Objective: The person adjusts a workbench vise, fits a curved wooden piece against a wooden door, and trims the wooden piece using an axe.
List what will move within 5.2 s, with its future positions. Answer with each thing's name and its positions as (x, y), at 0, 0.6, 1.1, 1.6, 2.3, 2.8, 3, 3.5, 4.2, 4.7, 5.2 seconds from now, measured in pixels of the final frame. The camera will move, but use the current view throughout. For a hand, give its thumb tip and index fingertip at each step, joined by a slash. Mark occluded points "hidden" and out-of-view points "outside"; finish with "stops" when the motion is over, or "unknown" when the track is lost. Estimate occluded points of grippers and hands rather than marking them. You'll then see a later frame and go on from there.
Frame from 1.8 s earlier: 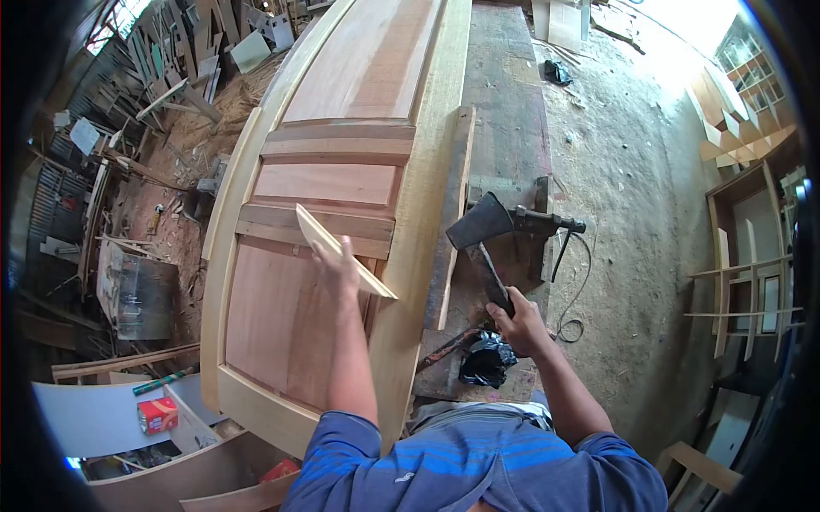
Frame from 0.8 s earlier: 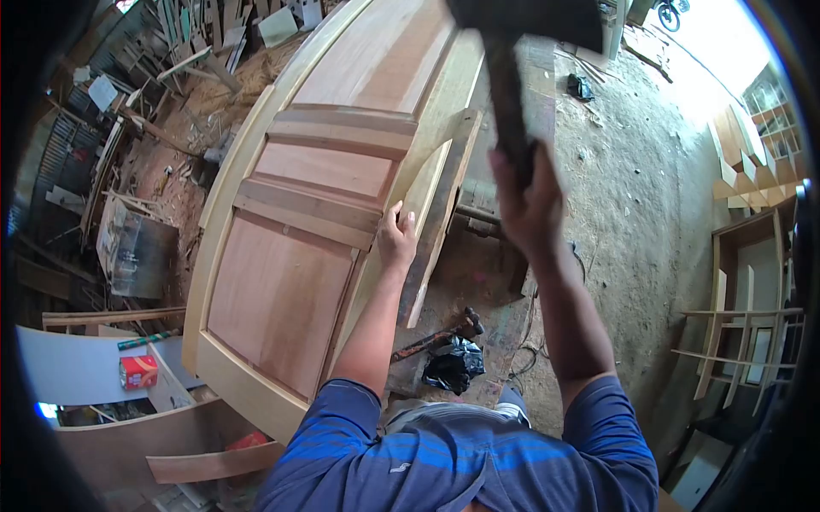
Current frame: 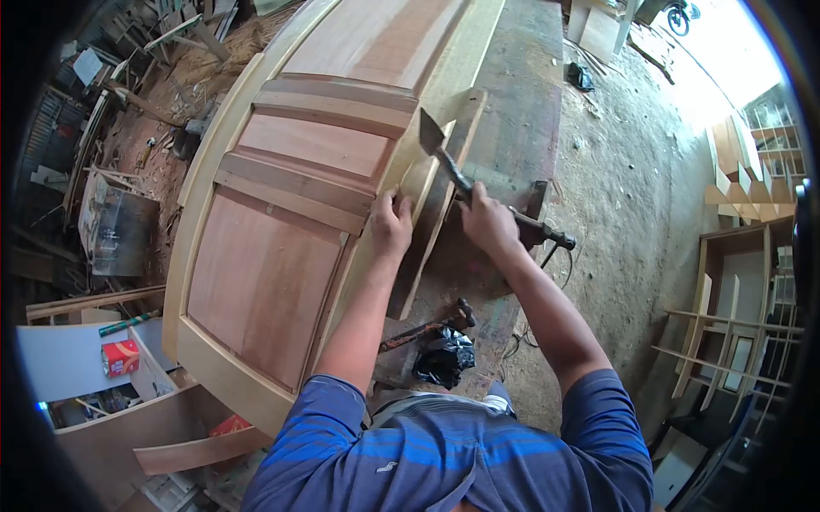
curved light wooden piece: (418, 179) (440, 124) (430, 139) (381, 206) (382, 199) stops
axe: (448, 164) (518, 56) (468, 125) (405, 211) (396, 221) stops
metal vise crank handle: (548, 257) (548, 257) (548, 257) (548, 257) (548, 257) (552, 273) (568, 275) (572, 273) (585, 208) (556, 233) (556, 282)
left hand: (408, 200)/(396, 191) (429, 144)/(418, 138) (439, 150)/(416, 139) (383, 244)/(358, 228) (523, 310)/(523, 301) (546, 251)/(562, 224) (538, 245)/(559, 220) stops
right hand: (465, 204)/(479, 200) (500, 92)/(514, 92) (466, 160)/(478, 164) (390, 252)/(415, 254) (540, 260)/(553, 251) (547, 285)/(537, 304) (566, 291)/(548, 305) (610, 279)/(582, 259) (587, 126)/(591, 143) (552, 210)/(547, 228) (573, 300)/(545, 313)

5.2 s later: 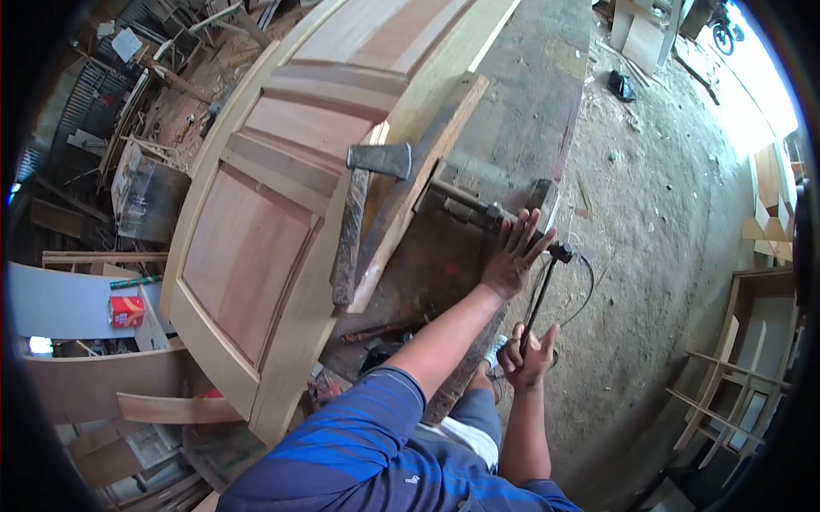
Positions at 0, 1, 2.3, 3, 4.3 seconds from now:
metal vise crank handle: (538, 302) (557, 300) (569, 257) (596, 218) (588, 189)
left hand: (524, 257)/(553, 229) (526, 257)/(553, 230) (540, 236)/(542, 227) (542, 236)/(544, 228) (589, 208)/(576, 223)
right hand: (561, 327)/(520, 337) (612, 357)/(577, 368) (659, 204)/(629, 226) (632, 142)/(632, 149) (587, 136)/(588, 151)

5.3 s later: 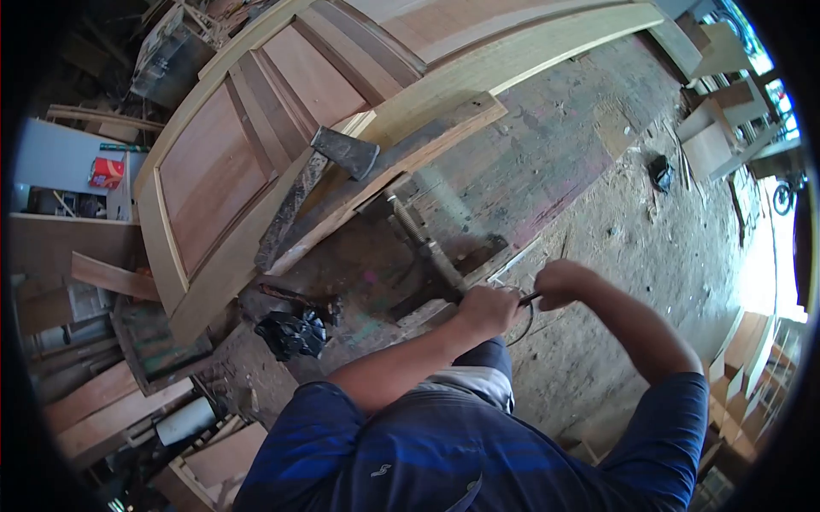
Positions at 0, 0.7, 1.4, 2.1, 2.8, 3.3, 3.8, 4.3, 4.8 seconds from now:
metal vise crank handle: (529, 298) (514, 281) (507, 283) (538, 391) (474, 379) (481, 354) (507, 333) (524, 317) (529, 307)
left hand: (524, 307)/(509, 303) (529, 288)/(506, 299) (512, 291)/(497, 304) (527, 366)/(501, 341) (500, 337)/(497, 317) (507, 338)/(493, 318) (520, 326)/(494, 314) (524, 318)/(494, 311) (522, 310)/(496, 310)
right hand: (543, 311)/(550, 295) (517, 302)/(511, 291) (492, 296)/(492, 288) (533, 394)/(532, 392) (555, 371)/(517, 363) (568, 337)/(530, 346) (615, 289)/(583, 298) (613, 266)/(587, 276) (611, 254)/(597, 260)

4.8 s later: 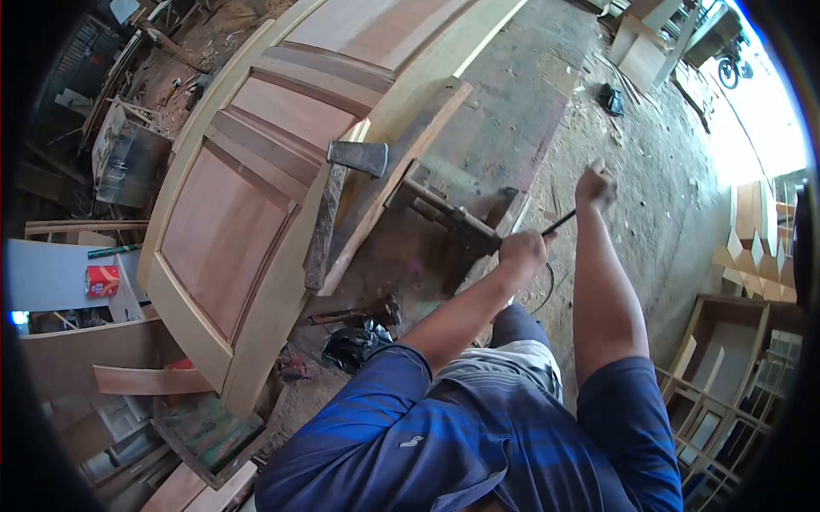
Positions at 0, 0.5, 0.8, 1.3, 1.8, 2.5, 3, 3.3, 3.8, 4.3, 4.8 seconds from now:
metal vise crank handle: (560, 223) (554, 225) (557, 217) (549, 229) (547, 229) (533, 238) (527, 237) (542, 219) (527, 220) stops
left hand: (554, 234)/(531, 247) (550, 231)/(530, 248) (570, 213)/(560, 220) (560, 208)/(553, 217) (557, 211)/(554, 220) (543, 212)/(540, 225) (559, 226)/(549, 217) (419, 298)/(415, 283) (233, 315)/(205, 306) (241, 313)/(211, 297) (239, 311)/(210, 294)
right hand: (600, 159)/(591, 171) (579, 166)/(574, 179) (578, 162)/(574, 174) (554, 172)/(551, 189) (547, 175)/(546, 193) (529, 192)/(531, 206) (536, 188)/(535, 197) (544, 197)/(550, 202) (291, 254)/(294, 216) (302, 251)/(293, 218) (301, 249)/(297, 216)

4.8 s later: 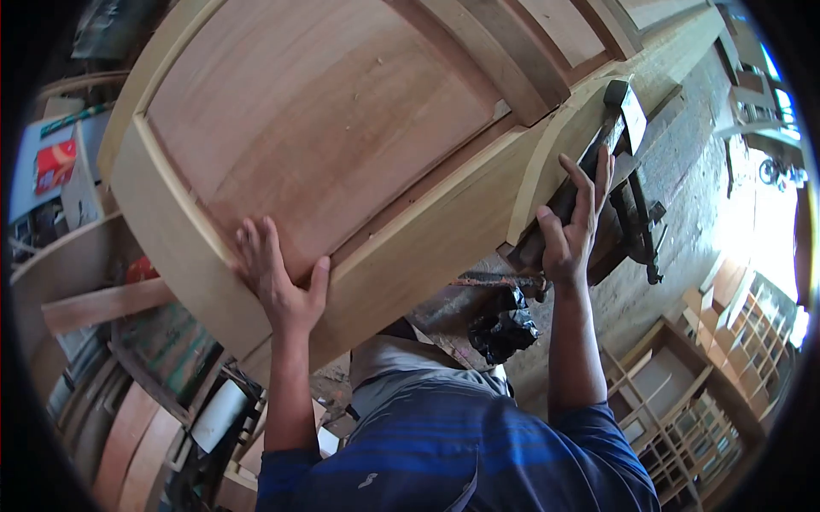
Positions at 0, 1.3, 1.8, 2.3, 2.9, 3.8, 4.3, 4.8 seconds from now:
curved light wooden piece: (548, 159) (548, 159) (548, 159) (548, 159) (548, 159) (548, 159) (493, 102) (563, 111)
axe: (592, 160) (592, 160) (592, 160) (592, 160) (592, 160) (592, 160) (539, 142) (604, 257)
left hand: (325, 258)/(266, 220) (469, 142)/(436, 56) (463, 146)/(438, 59) unknown
right hand: (546, 211)/(565, 160) (551, 200)/(579, 159) (556, 200)/(577, 163) (550, 207)/(572, 175) (548, 204)/(572, 172) (525, 160)/(574, 121) (503, 212)/(569, 154) (564, 326)/(599, 301)

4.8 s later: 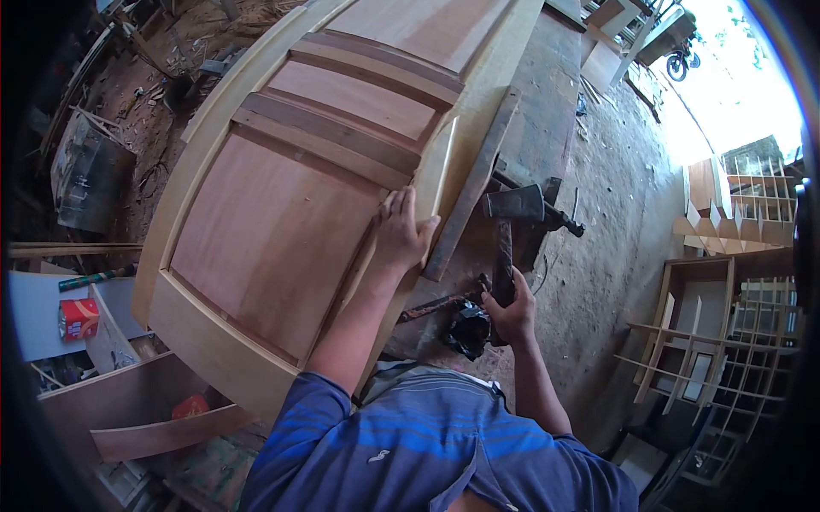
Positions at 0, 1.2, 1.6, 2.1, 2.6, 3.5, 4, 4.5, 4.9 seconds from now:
curved light wooden piece: (433, 169) (451, 171) (435, 130) (441, 118) (438, 119) (438, 124) (353, 135) (408, 177) (408, 186)
axe: (505, 241) (486, 159) (506, 158) (526, 65) (476, 104) (510, 85) (527, 157) (500, 161) (440, 182)
left hand: (436, 220)/(409, 185) (458, 197)/(438, 170) (442, 156)/(420, 142) (446, 135)/(426, 122) (448, 133)/(427, 122) (442, 140)/(421, 127) (363, 154)/(343, 149) (411, 195)/(388, 172) (411, 195)/(387, 173)
right hand: (488, 296)/(504, 267) (492, 193)/(505, 192) (506, 187)/(513, 195) (511, 83)/(521, 92) (480, 125)/(492, 131) (500, 100)/(510, 105) (516, 177)/(521, 192) (491, 191)/(499, 195) (450, 212)/(466, 209)

